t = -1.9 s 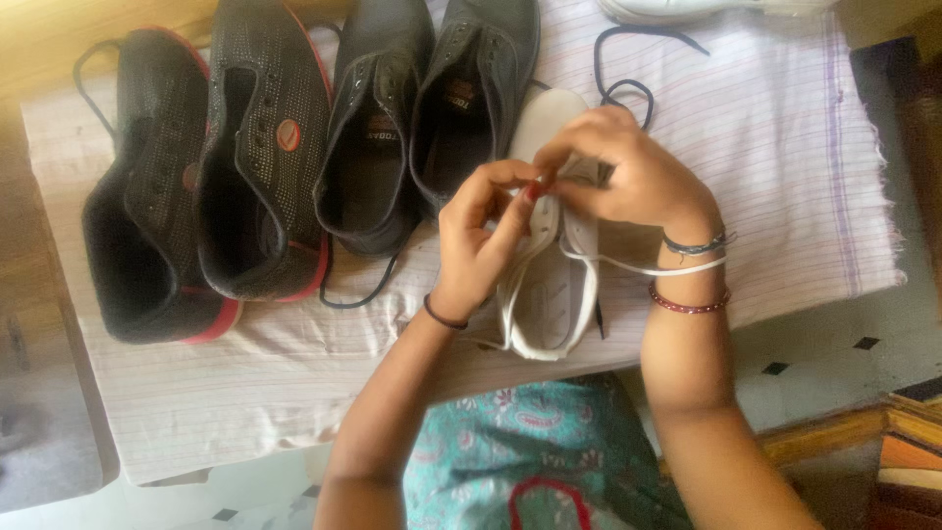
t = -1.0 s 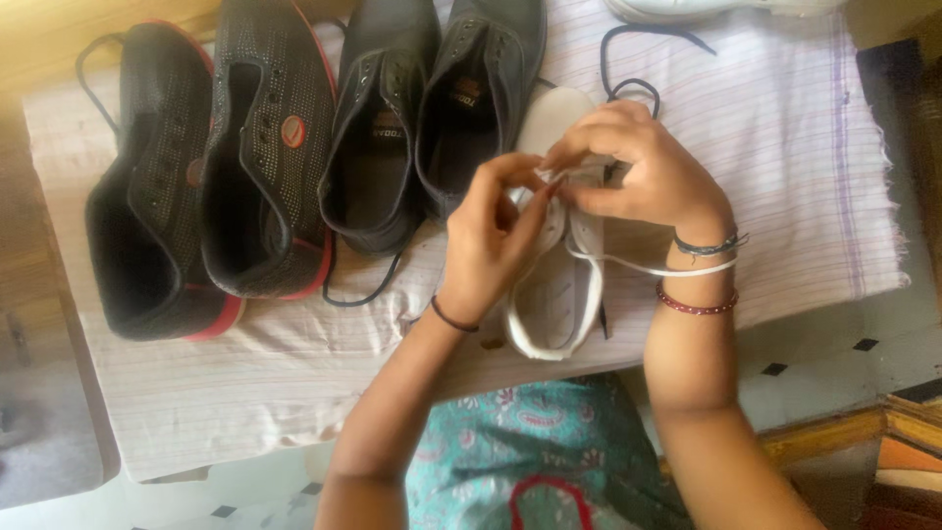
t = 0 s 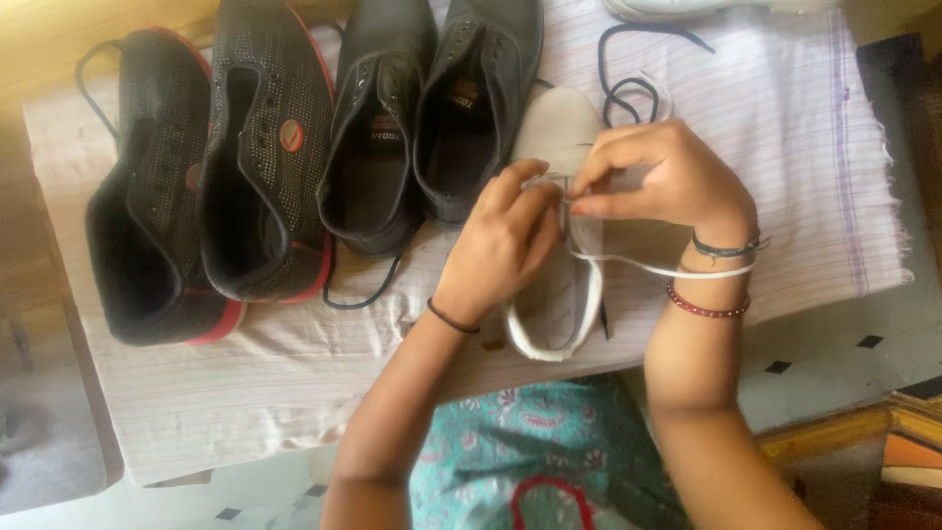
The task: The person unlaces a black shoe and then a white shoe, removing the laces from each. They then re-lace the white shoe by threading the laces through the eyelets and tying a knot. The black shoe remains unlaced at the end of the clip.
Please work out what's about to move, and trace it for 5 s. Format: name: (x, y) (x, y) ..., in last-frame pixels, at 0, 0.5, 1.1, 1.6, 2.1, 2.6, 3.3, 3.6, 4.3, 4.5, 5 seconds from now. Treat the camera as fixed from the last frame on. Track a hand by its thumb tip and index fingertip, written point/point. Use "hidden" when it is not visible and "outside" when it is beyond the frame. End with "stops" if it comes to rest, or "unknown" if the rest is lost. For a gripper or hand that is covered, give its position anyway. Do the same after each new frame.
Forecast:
white shoelace: (574, 199) (570, 180) (569, 183) (556, 188) (525, 188) (586, 120) (550, 131) (550, 131) (568, 160) (567, 171) (608, 317)
left hand: (551, 214)/(555, 188) (556, 214)/(555, 171) (532, 195)/(538, 173) (553, 203)/(556, 179) (478, 184)/(483, 173) (574, 240)/(547, 161) (514, 218)/(520, 158) (518, 215)/(511, 159) (525, 215)/(510, 167) (520, 213)/(508, 168) (526, 217)/(531, 175)
right hand: (584, 211)/(588, 193) (568, 175)/(575, 167) (569, 195)/(571, 187) (547, 183)/(549, 175) (559, 204)/(563, 194) (600, 112)/(614, 33) (572, 195)/(567, 140) (568, 230)/(556, 192) (574, 233)/(568, 196) (578, 247)/(584, 235) (892, 310)/(798, 325)

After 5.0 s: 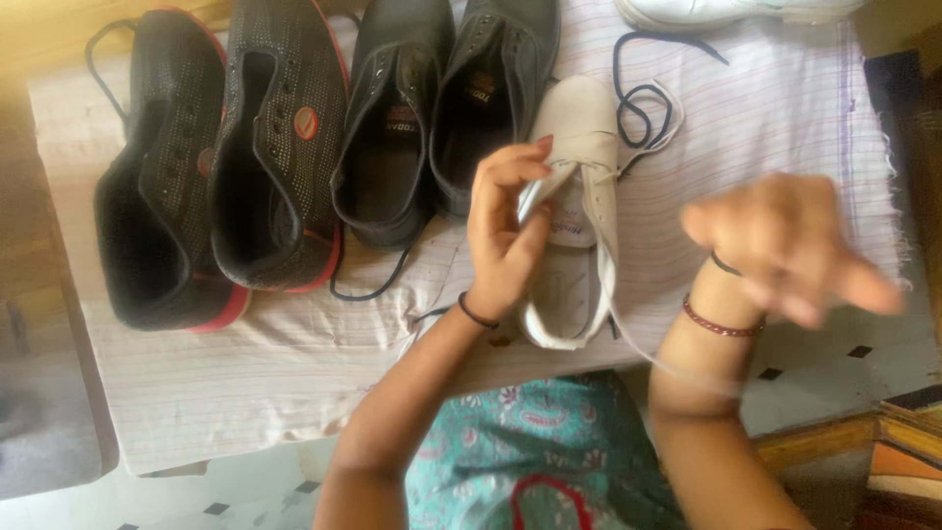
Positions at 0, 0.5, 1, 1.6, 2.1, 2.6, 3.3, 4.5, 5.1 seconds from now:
white shoelace: (618, 317) (618, 179) (609, 193) (611, 194) (598, 232) (592, 261) (615, 297) (714, 167) (653, 259)
left hand: (536, 218)/(543, 175) (556, 218)/(578, 181) (575, 205)/(580, 172) (576, 213)/(584, 190) (571, 269)/(577, 276) (515, 403)/(546, 427) (586, 286)/(616, 255) (604, 242)/(611, 194) (592, 260)/(618, 232)
right hand: (900, 313)/(807, 327) (610, 213)/(623, 183) (614, 212)/(633, 196) (615, 211)/(630, 200) (607, 212)/(610, 184) (611, 210)/(608, 189) (595, 155)/(597, 139) (764, 157)/(805, 166) (688, 225)/(653, 174)

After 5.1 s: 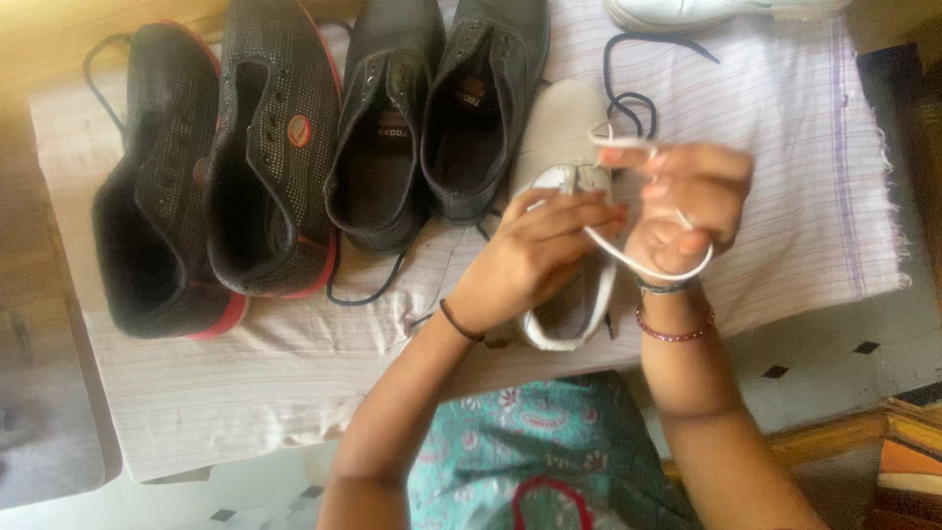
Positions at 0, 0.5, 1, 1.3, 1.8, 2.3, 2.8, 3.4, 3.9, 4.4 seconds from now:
white shoelace: (648, 258) (603, 219) (582, 237) (471, 184) (527, 142) (556, 180) (650, 92) (648, 103) (627, 107) (624, 106)
left hand: (588, 259)/(614, 231) (533, 202)/(549, 168) (568, 215)/(575, 181) (447, 188)/(450, 168) (445, 175)/(455, 147) (548, 220)/(555, 191) (574, 243)/(598, 213) (578, 237)/(601, 215) (567, 237)/(600, 213) (549, 234)/(588, 218)
right hand: (682, 224)/(647, 172) (642, 179)/(622, 143) (627, 257)/(630, 213) (526, 207)/(522, 181) (724, 93)/(684, 132) (548, 201)/(575, 188) (651, 82)/(657, 66) (621, 99)/(634, 73) (627, 91)/(625, 115) (624, 89)/(628, 125)

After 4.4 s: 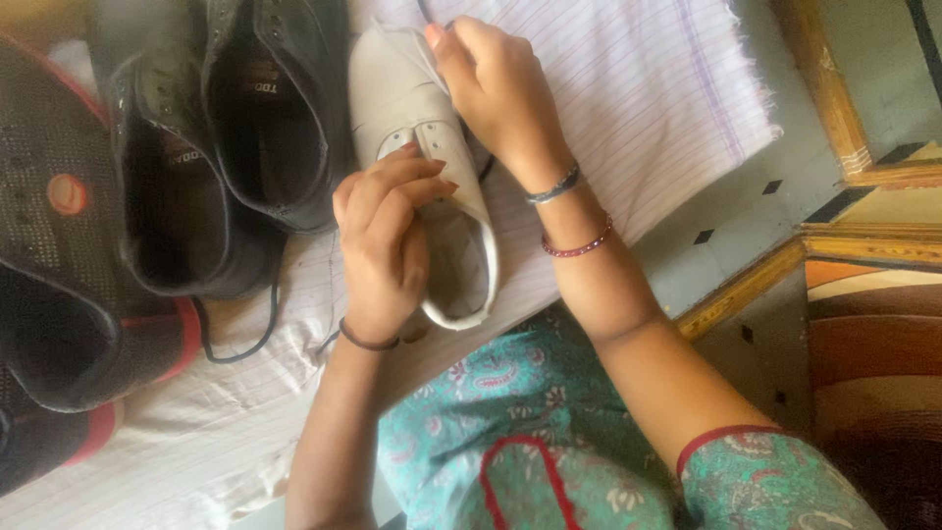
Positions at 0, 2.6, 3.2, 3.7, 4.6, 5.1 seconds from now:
white shoelace: (424, 52) (474, 69) (474, 69) hidden hidden hidden
bright white shoe: hidden outside outside (491, 8) stops
left hand: (411, 216)/(441, 188) (388, 207)/(409, 162) (407, 206)/(424, 174) (421, 207)/(438, 172) stops
right hand: (432, 26)/(458, 64) outside outside outside (510, 39)/outside (497, 26)/(504, 14)

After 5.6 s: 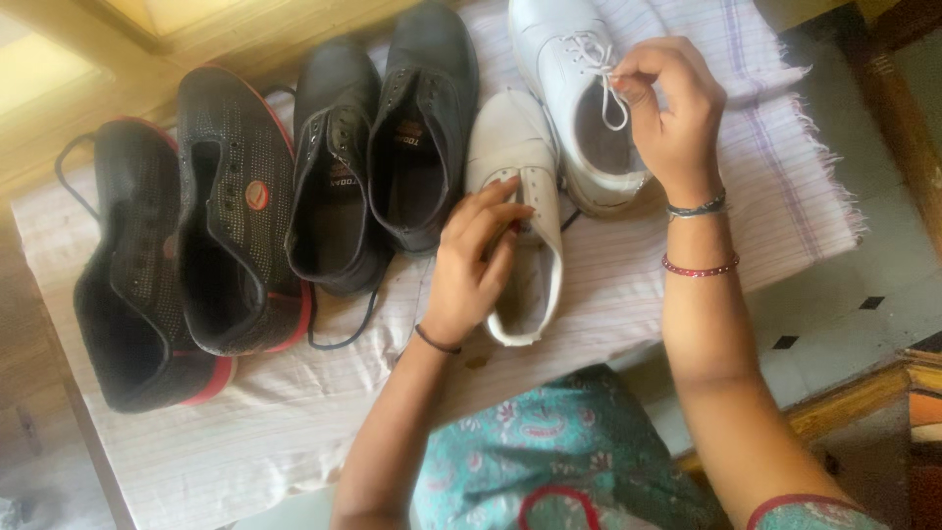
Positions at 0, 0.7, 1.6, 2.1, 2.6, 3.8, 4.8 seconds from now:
white shoelace: (601, 74) (614, 74) (615, 64) (607, 69) (607, 66) (650, 78) (600, 68)
right hand: (614, 71)/(627, 71) (676, 63)/(681, 54) (684, 40)/(738, 11) (633, 66)/(625, 55) (609, 65)/(617, 58) (765, 51)/(770, 25) (617, 73)/(617, 63)

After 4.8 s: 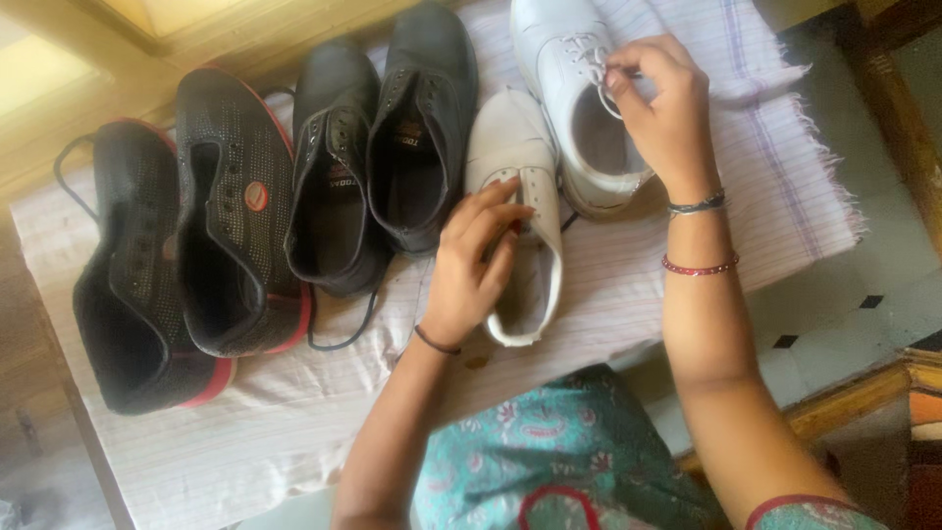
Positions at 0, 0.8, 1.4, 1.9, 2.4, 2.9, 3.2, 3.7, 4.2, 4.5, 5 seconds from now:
white shoelace: (598, 68) (618, 65) (590, 60) (594, 62) (598, 62) (605, 61) (618, 64) (612, 68) (609, 67) (592, 60) (595, 64)
right hand: (615, 73)/(615, 62) (804, 27)/(877, 4) (600, 75)/(620, 39) (608, 72)/(620, 53) (616, 61)/(628, 36) (634, 52)/(651, 28) (672, 57)/(712, 19) (684, 40)/(692, 23) (680, 38)/(692, 33) (607, 83)/(608, 70) (621, 75)/(623, 70)

